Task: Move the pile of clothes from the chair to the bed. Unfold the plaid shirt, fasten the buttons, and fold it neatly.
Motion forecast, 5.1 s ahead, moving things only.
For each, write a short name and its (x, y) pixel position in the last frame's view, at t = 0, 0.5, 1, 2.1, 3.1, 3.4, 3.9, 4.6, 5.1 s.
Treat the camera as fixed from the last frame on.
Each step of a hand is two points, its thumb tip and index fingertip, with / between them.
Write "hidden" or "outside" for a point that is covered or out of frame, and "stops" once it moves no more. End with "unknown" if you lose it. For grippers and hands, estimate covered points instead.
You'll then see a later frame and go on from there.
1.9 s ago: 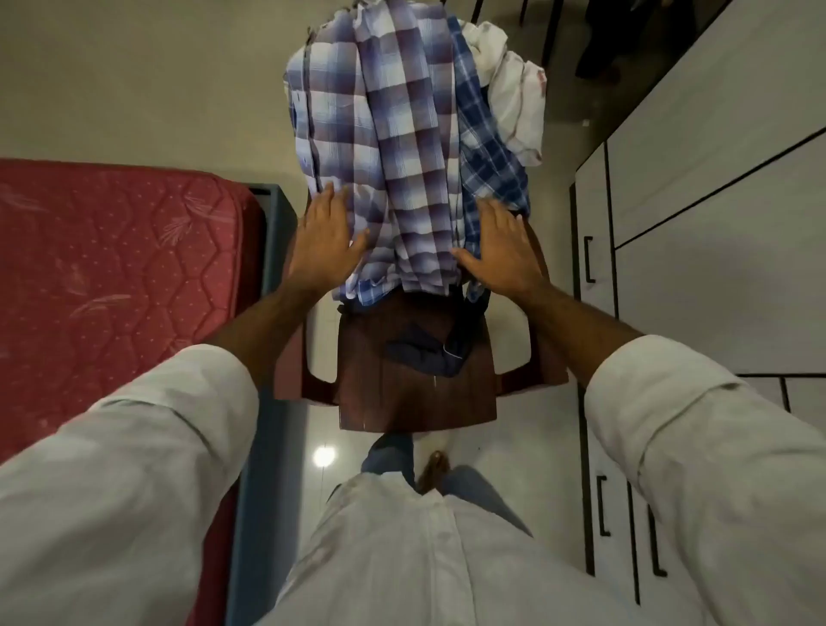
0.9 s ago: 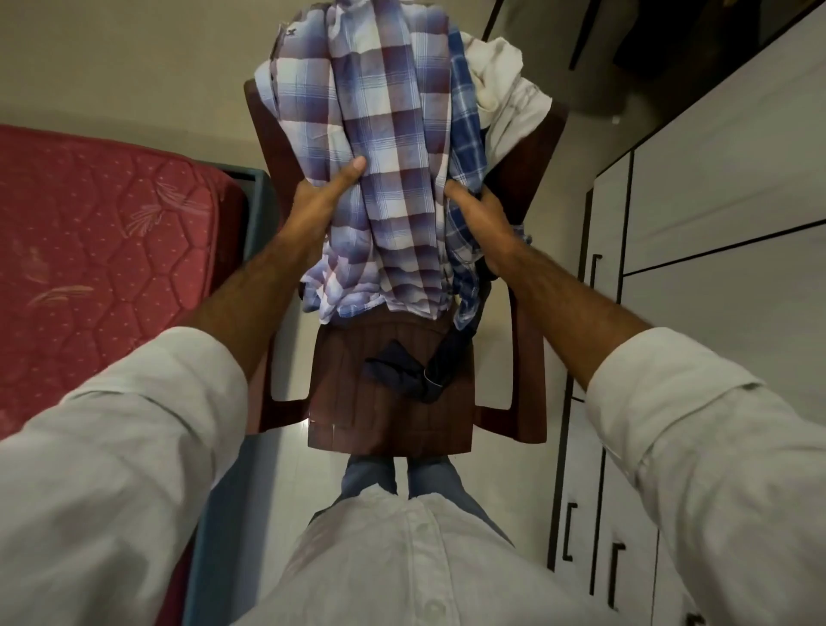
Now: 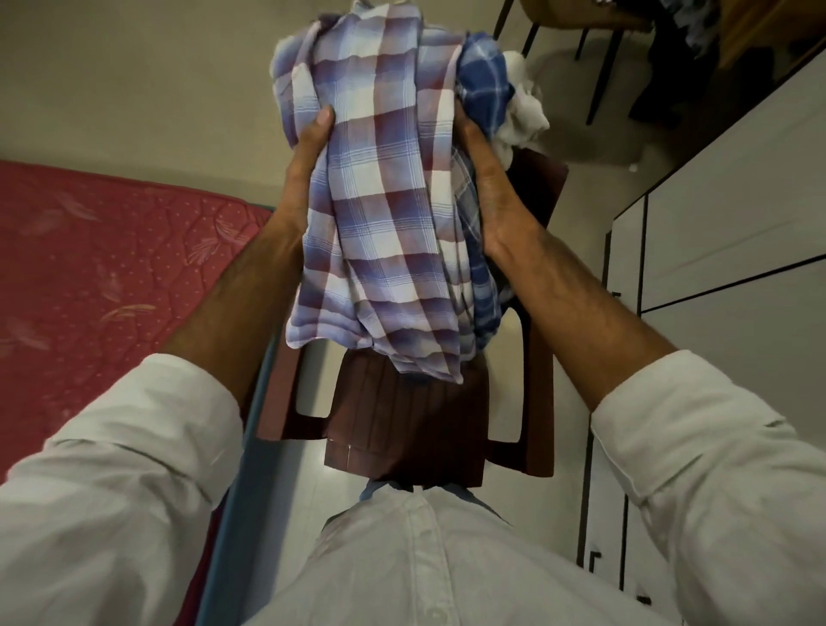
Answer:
purple and white plaid shirt: (381, 194) (176, 255) outside outside outside outside outside outside outside
pile of mixed clothes: (467, 181) (340, 245) outside hidden hidden outside outside stops
right hand: (449, 122)/(412, 134) (212, 189)/(229, 151) outside unknown

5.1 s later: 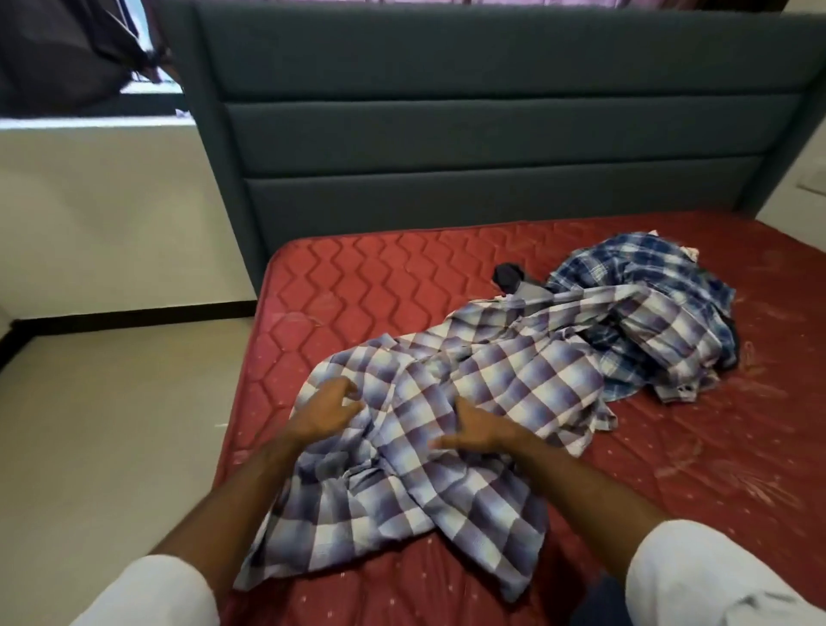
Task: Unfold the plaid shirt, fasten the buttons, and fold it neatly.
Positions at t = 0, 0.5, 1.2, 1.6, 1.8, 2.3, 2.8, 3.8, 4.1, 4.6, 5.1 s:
purple and white plaid shirt: (432, 413) (470, 420) (442, 290) (332, 219) (407, 240) (469, 301) (420, 371) (458, 350) (461, 330) (441, 324) (437, 332)
left hand: (362, 405)/(357, 396) (386, 398)/(395, 391) (172, 8)/outside outside (191, 64)/(211, 114) (300, 135)/(270, 157) (308, 238)/(314, 274) (412, 279)/(421, 275) (352, 137)/(362, 134) (367, 76)/(353, 90) (363, 125)/(356, 115)
right hand: (429, 444)/(437, 409) (438, 488)/(426, 491) (512, 106)/(515, 125) outside outside outside/(614, 5) (560, 194)/(557, 222) (482, 128)/(471, 132) (529, 183)/(504, 175) (470, 145)/(476, 98) (492, 128)/(560, 129)

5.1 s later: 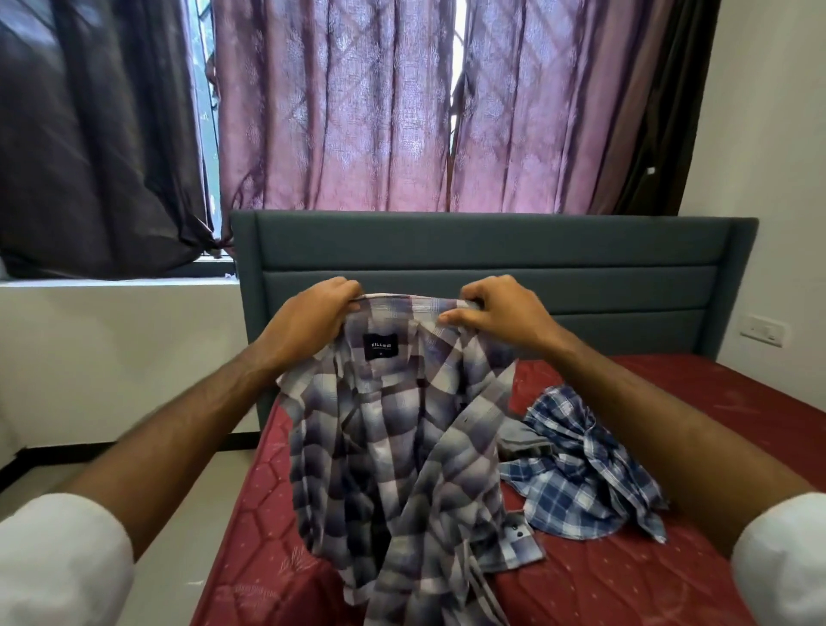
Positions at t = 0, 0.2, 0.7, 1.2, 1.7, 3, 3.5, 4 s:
purple and white plaid shirt: (407, 452) (412, 455) (417, 467) (410, 519) (420, 287) (371, 270) (430, 300) (474, 298)
left hand: (361, 309)/(357, 303) (360, 321)/(355, 303) (359, 397)/(369, 402) (310, 429)/(337, 433) (342, 100)/(352, 109) outside (404, 234)/(402, 222) (420, 144)/(423, 150)
right hand: (440, 314)/(483, 314) (441, 313)/(466, 312) (482, 336)/(470, 341) (480, 401)/(465, 409) (441, 162)/(443, 165) (361, 52)/(386, 30) (467, 106)/(473, 96) (576, 73)/(576, 68)

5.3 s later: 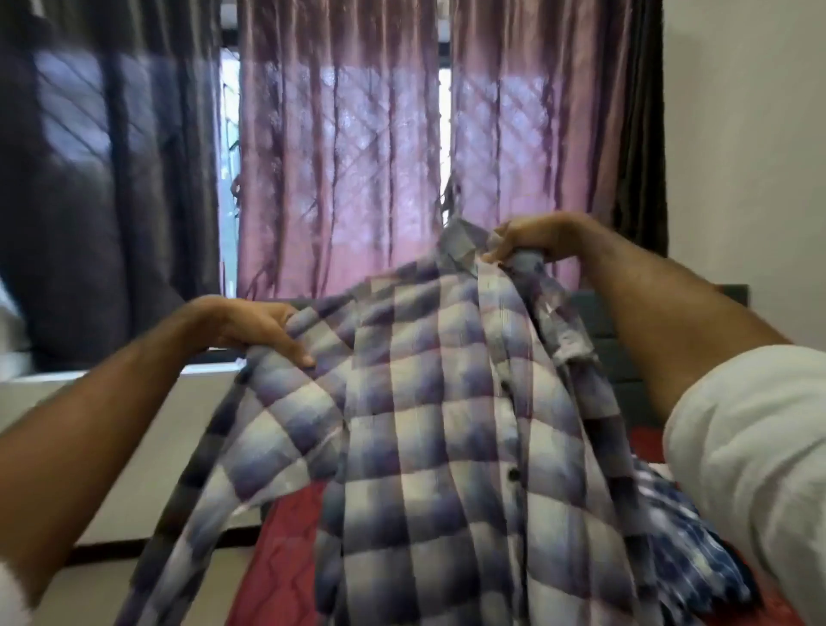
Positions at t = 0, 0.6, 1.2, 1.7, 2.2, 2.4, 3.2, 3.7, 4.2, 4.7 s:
purple and white plaid shirt: (445, 445) (363, 518) (413, 606) (407, 610) (395, 589) (399, 587) (431, 603) (430, 603) (436, 611) (424, 619)
left hand: (316, 373)/(317, 367) (283, 435)/(278, 422) (418, 561)/(414, 538) (423, 575)/(412, 549) (417, 619)/(409, 613) outside outside outside (573, 608)/(570, 611) outside
right hand: (478, 271)/(487, 274) (403, 396)/(404, 394) (475, 558)/(495, 544) (538, 490)/(540, 478) outside outside (646, 606)/(635, 589) (627, 613)/(614, 590) outside/(604, 623) outside

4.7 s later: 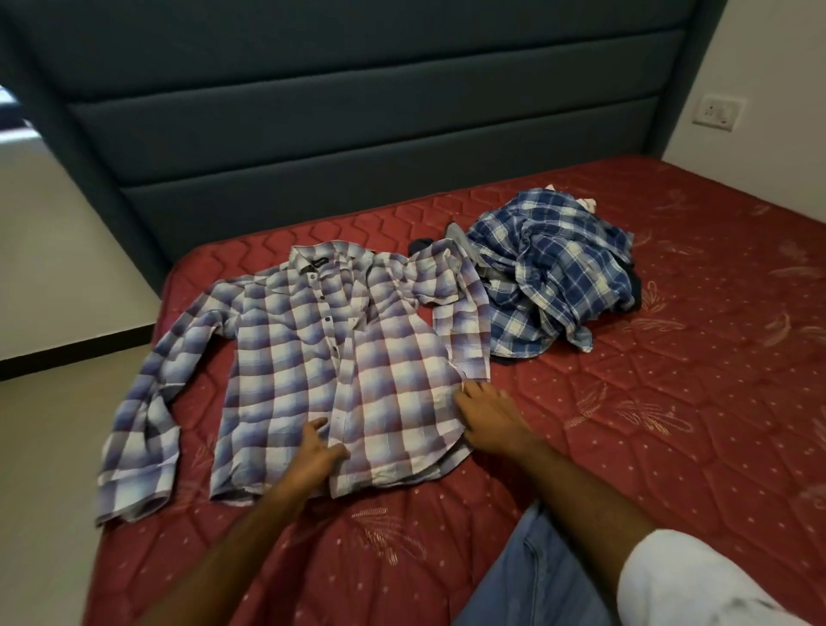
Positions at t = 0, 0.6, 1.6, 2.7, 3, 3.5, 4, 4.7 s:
purple and white plaid shirt: (336, 374) (338, 378) (310, 381) (298, 397) (299, 403) (307, 399) (302, 400) (315, 394)
left hand: (353, 448)/(331, 416) (337, 439)/(345, 431) (194, 459)/(199, 457) (178, 543)/(182, 529) (202, 554)/(204, 523) (257, 538)/(266, 494) (344, 516)/(350, 511) (328, 455)/(331, 453)
right hand: (463, 423)/(460, 405) (475, 439)/(466, 427) (314, 460)/(317, 463) (361, 515)/(348, 505) (367, 526)/(342, 504) (370, 488)/(381, 456) (400, 424)/(392, 426) (339, 458)/(360, 445)

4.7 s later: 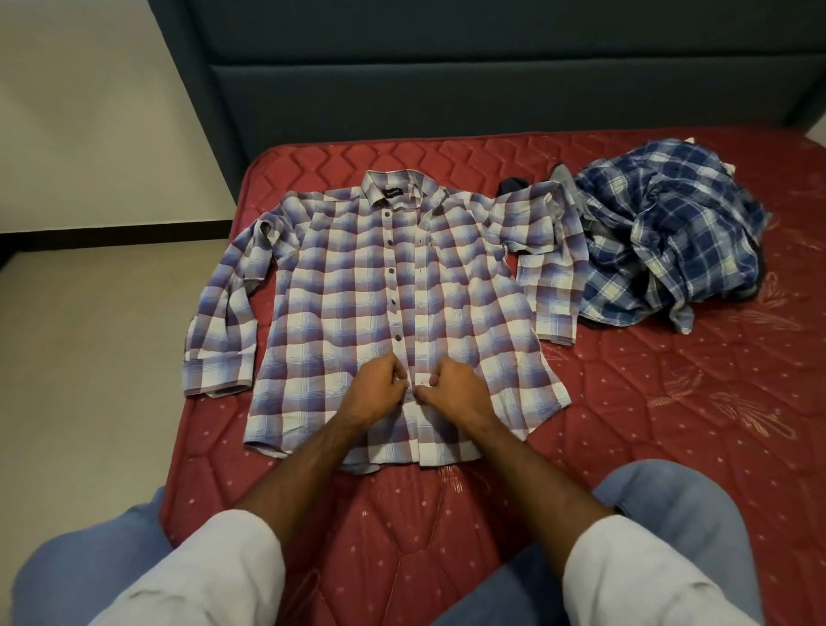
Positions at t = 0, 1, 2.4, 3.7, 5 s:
left hand: (401, 378)/(405, 377) (394, 381)/(399, 384) (410, 385)/(393, 372) (394, 339)/(400, 338) (392, 333)/(386, 327)
right hand: (413, 383)/(433, 376) (411, 387)/(415, 384) (413, 386)/(409, 392) (411, 334)/(410, 338) (404, 337)/(403, 343)

